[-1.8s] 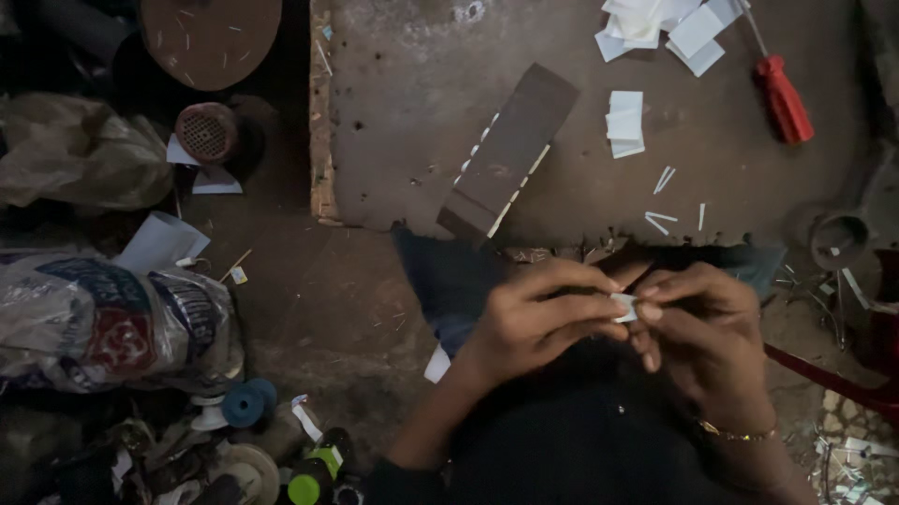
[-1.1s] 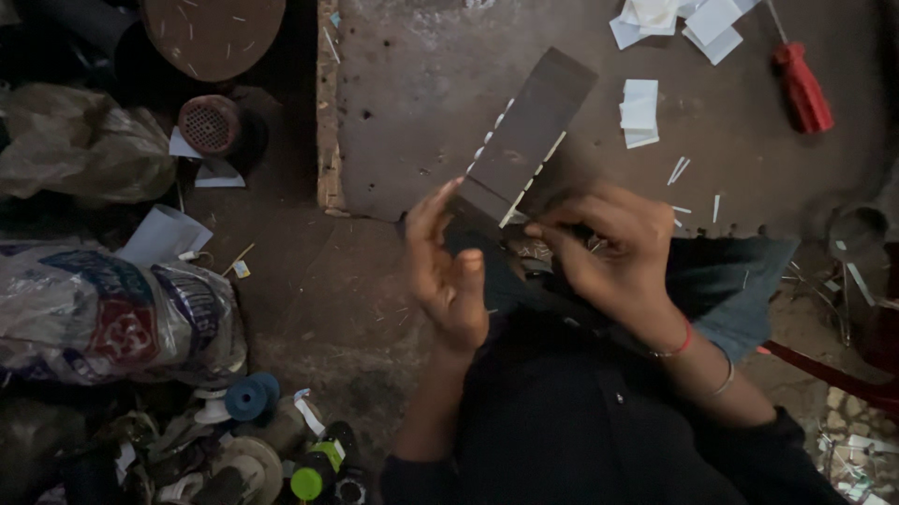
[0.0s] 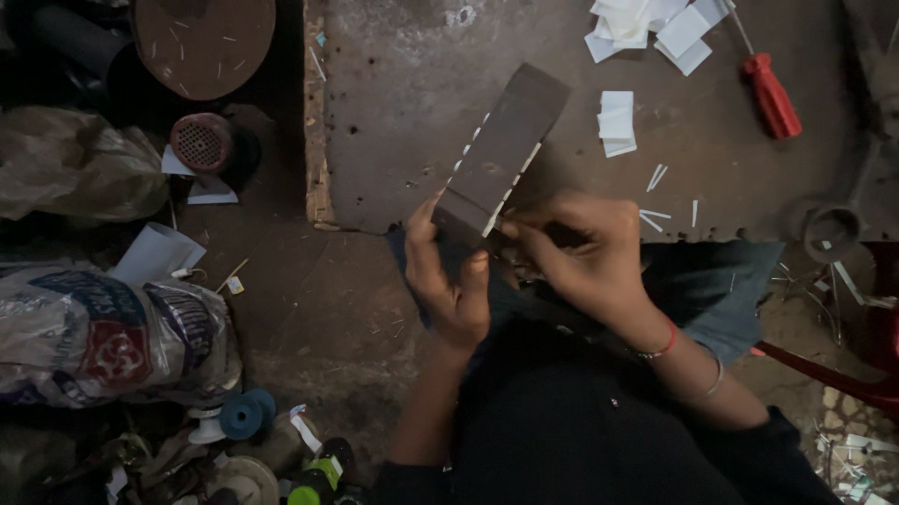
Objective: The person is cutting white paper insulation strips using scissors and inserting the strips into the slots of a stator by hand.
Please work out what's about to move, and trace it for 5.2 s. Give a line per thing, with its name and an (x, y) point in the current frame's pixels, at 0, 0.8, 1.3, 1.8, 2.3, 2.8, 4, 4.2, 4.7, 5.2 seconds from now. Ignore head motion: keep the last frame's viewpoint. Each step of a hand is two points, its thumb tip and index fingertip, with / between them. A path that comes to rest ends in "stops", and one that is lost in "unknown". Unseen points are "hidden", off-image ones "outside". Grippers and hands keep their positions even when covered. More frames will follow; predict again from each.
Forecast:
large metal scissors: (865, 171) (865, 171) (865, 171) (865, 171) (865, 171) outside (713, 308) (715, 309) (703, 303) (725, 310)
white insulation paper piece: (617, 109) (617, 109) (617, 109) (617, 109) (617, 109) (630, 97) (697, 206) (703, 211) (698, 206) (670, 209)
left hand: (476, 252)/(446, 197) (469, 253)/(448, 196) (472, 263)/(448, 196) (507, 212)/(445, 189) (644, 264)/(638, 195) (631, 121)/(662, 71) (688, 204)/(707, 188) (688, 212)/(708, 195) (685, 203)/(709, 181) (685, 184)/(681, 158)
right hand: (514, 221)/(514, 218) (516, 243)/(520, 226) (505, 211)/(534, 205) (552, 249)/(562, 253) (860, 230)/(869, 224) (820, 288)/(876, 262) (677, 364)/(650, 348) (679, 380)/(653, 352) (657, 376)/(642, 343) (657, 368)/(662, 328)

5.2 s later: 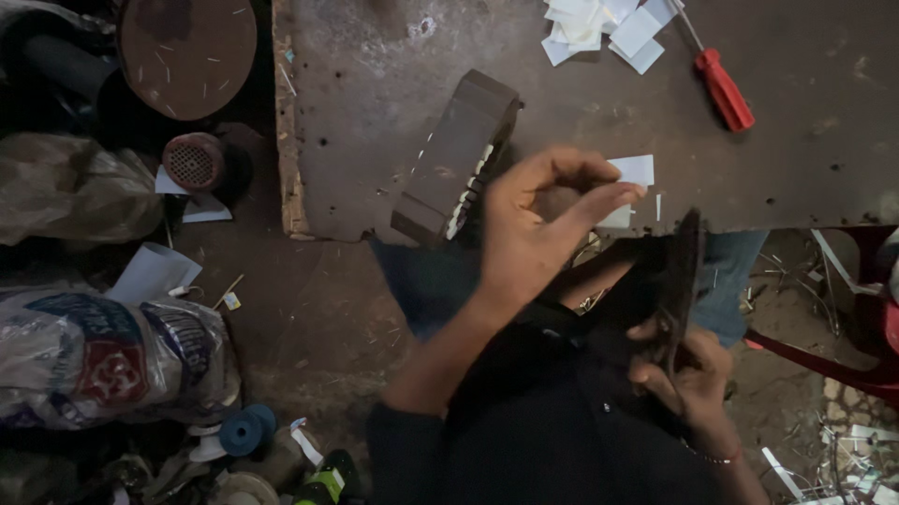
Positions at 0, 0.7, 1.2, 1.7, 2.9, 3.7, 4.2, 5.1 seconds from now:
large metal scissors: (677, 309) (654, 310) (659, 307) (845, 139) hidden hidden hidden (861, 188)
white insulation paper piece: (618, 212) (648, 212) (640, 212) (620, 238) (493, 223) (487, 223) hidden hidden
left hand: (624, 187)/(620, 162) (629, 209)/(646, 195) (619, 204)/(640, 184) (625, 264)/(608, 261) (418, 272)/(393, 233) (443, 268)/(418, 198) (481, 212)/(412, 195) (640, 50)/(664, 18)
right hand: (631, 370)/(637, 330) (656, 391)/(619, 349) (653, 377)/(638, 345) (835, 216)/(847, 180) (511, 233)/(519, 224) (496, 222)/(511, 202) (542, 243)/(547, 237) (816, 275)/(864, 242)

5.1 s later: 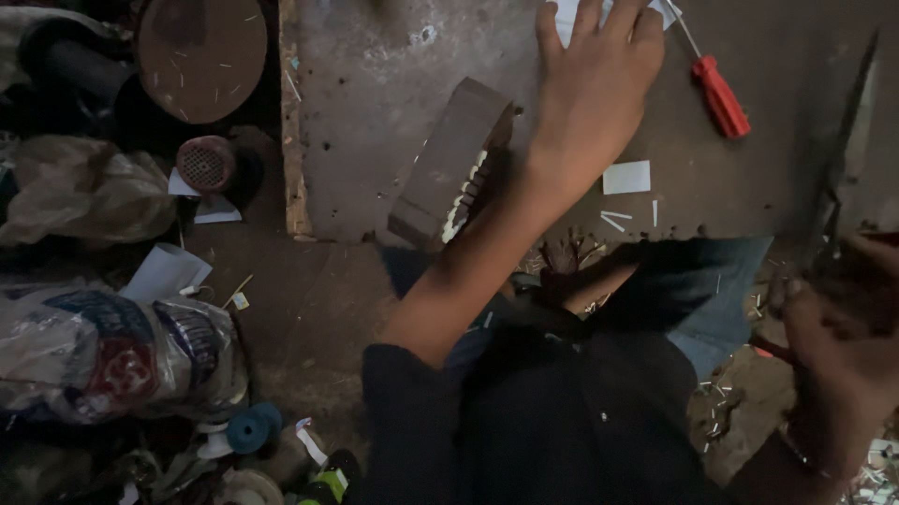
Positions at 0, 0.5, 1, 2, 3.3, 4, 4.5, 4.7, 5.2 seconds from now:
large metal scissors: (837, 196) (713, 285) (663, 319) (642, 321) (851, 128) hidden hidden hidden hidden
white insulation paper piece: hidden (668, 105) (658, 210) (636, 206) (615, 245) (566, 306) (484, 228) (471, 219) (484, 220)
left hand: (620, 58)/(642, 26) (649, 92)/(659, 83) (635, 210)/(652, 193) (613, 194)/(635, 188) (612, 266)/(612, 265) (573, 330)/(566, 305) (420, 303)/(402, 288) (381, 283)/(356, 255) (444, 267)/(415, 197)
right hand: (798, 281)/(844, 249) (693, 350)/(672, 345) (654, 383)/(632, 366) (638, 411)/(611, 363) (801, 243)/(830, 216) (594, 306)/(587, 294) (496, 243)/(503, 226) (497, 227)/(492, 217) (497, 225)/(515, 210)

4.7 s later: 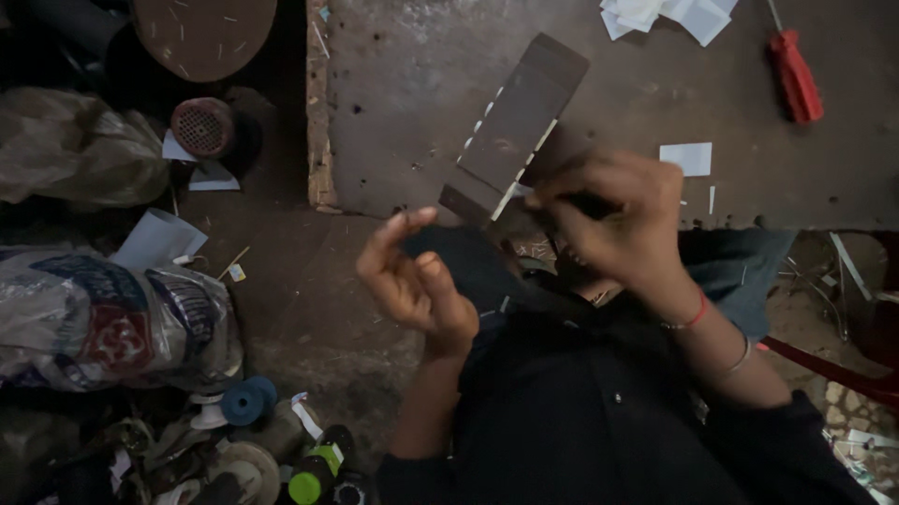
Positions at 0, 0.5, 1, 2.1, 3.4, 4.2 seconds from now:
large metal scissors: hidden hidden hidden hidden (694, 303) (667, 305)
white insulation paper piece: hidden hidden hidden hidden (702, 194) (647, 176)
left hand: (427, 252)/(401, 221) (496, 239)/(463, 164) (531, 194)/(460, 165) (670, 123)/(696, 89) (680, 191)/(702, 175) (631, 170)/(652, 159)
right hand: (549, 201)/(546, 190) (548, 199)/(570, 184) (580, 198)/(580, 183) outside (676, 384)/(710, 289) (668, 392)/(687, 292)

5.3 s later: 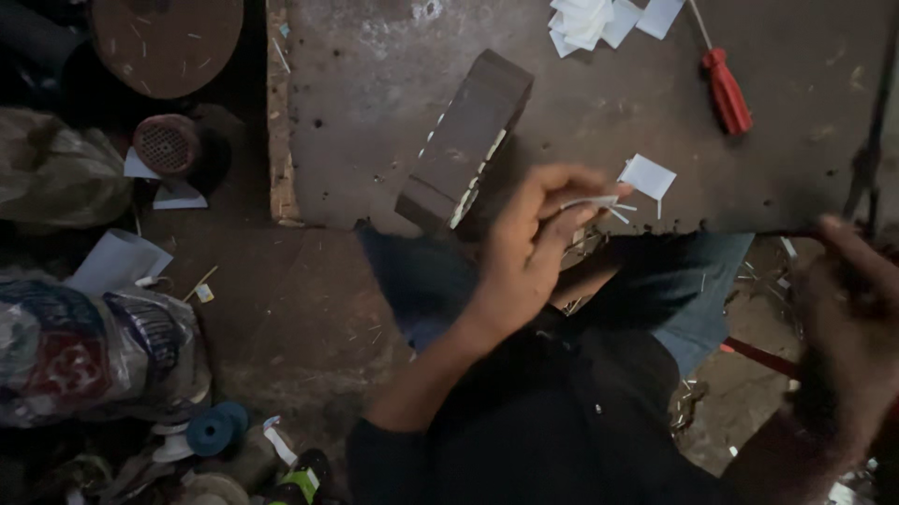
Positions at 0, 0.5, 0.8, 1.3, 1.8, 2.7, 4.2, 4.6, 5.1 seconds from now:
large metal scissors: (863, 182) (854, 132) (854, 132) (854, 132) (854, 132) (854, 132) (854, 132) (854, 132) (858, 193)
white insulation paper piece: (590, 203) (600, 270) (597, 288) (569, 286) (562, 289) (494, 194) hidden hidden hidden
white insulation paper piece: (660, 15) (660, 15) (660, 15) (660, 15) (660, 15) (660, 15) (659, 17) (632, 137) (632, 137)
left hand: (586, 213)/(599, 198) (596, 292)/(606, 293) (583, 323)/(589, 300) (561, 297)/(556, 282) (567, 311)/(557, 289) (454, 250)/(427, 164) (494, 198)/(415, 181) (497, 216)/(393, 193) (642, 169)/(644, 138)
right hand: (798, 271)/(824, 241) (627, 278)/(626, 249) (627, 282)/(621, 276) (581, 291)/(554, 269) (581, 295)/(574, 283) (519, 198)/(512, 192) (675, 105)/(669, 70) (826, 185)/(824, 167) (829, 278)/(845, 254)

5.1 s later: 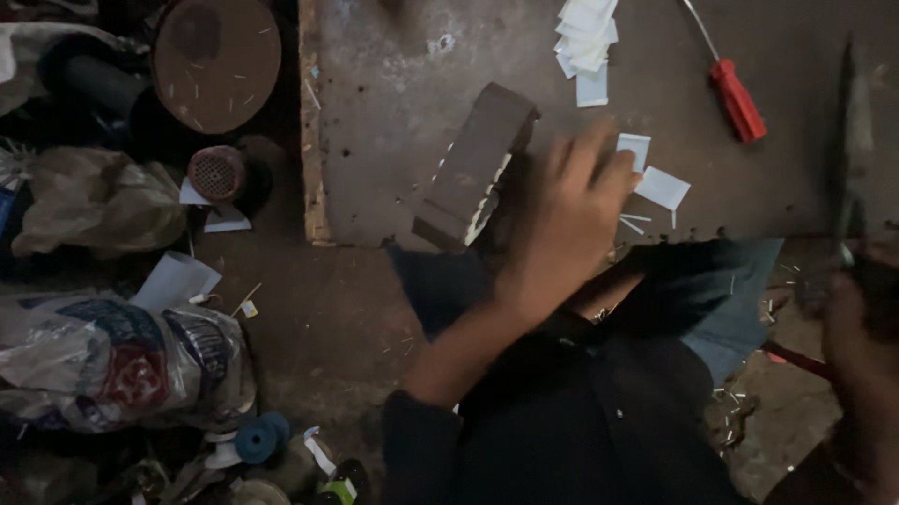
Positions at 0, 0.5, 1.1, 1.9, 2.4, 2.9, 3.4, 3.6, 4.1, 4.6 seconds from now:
large metal scissors: (854, 203) (719, 291) (649, 336) (651, 332) (671, 332) (650, 326) (652, 329) (651, 324) (837, 235) (853, 151)
white insulation paper piece: (632, 151) (613, 177) (607, 207) (633, 230) (624, 230) (628, 213) (645, 230) (631, 222) (619, 225) (629, 290)
left hand: (631, 188)/(630, 159) (610, 191)/(617, 159) (588, 205)/(595, 190) (620, 231)/(635, 219) (621, 213)/(612, 188) (602, 208)/(632, 191) (627, 235)/(639, 223) (621, 228)/(636, 207) (610, 234)/(630, 213) (618, 306)/(623, 304)
right hand: (839, 288)/(855, 263) (716, 377)/(683, 332) (650, 400)/(648, 303) (651, 422)/(653, 319) (649, 412)/(684, 321) (648, 392)/(647, 304) (624, 405)/(642, 313) (629, 395)/(666, 306) (805, 304)/(832, 257) (658, 297)/(657, 265)

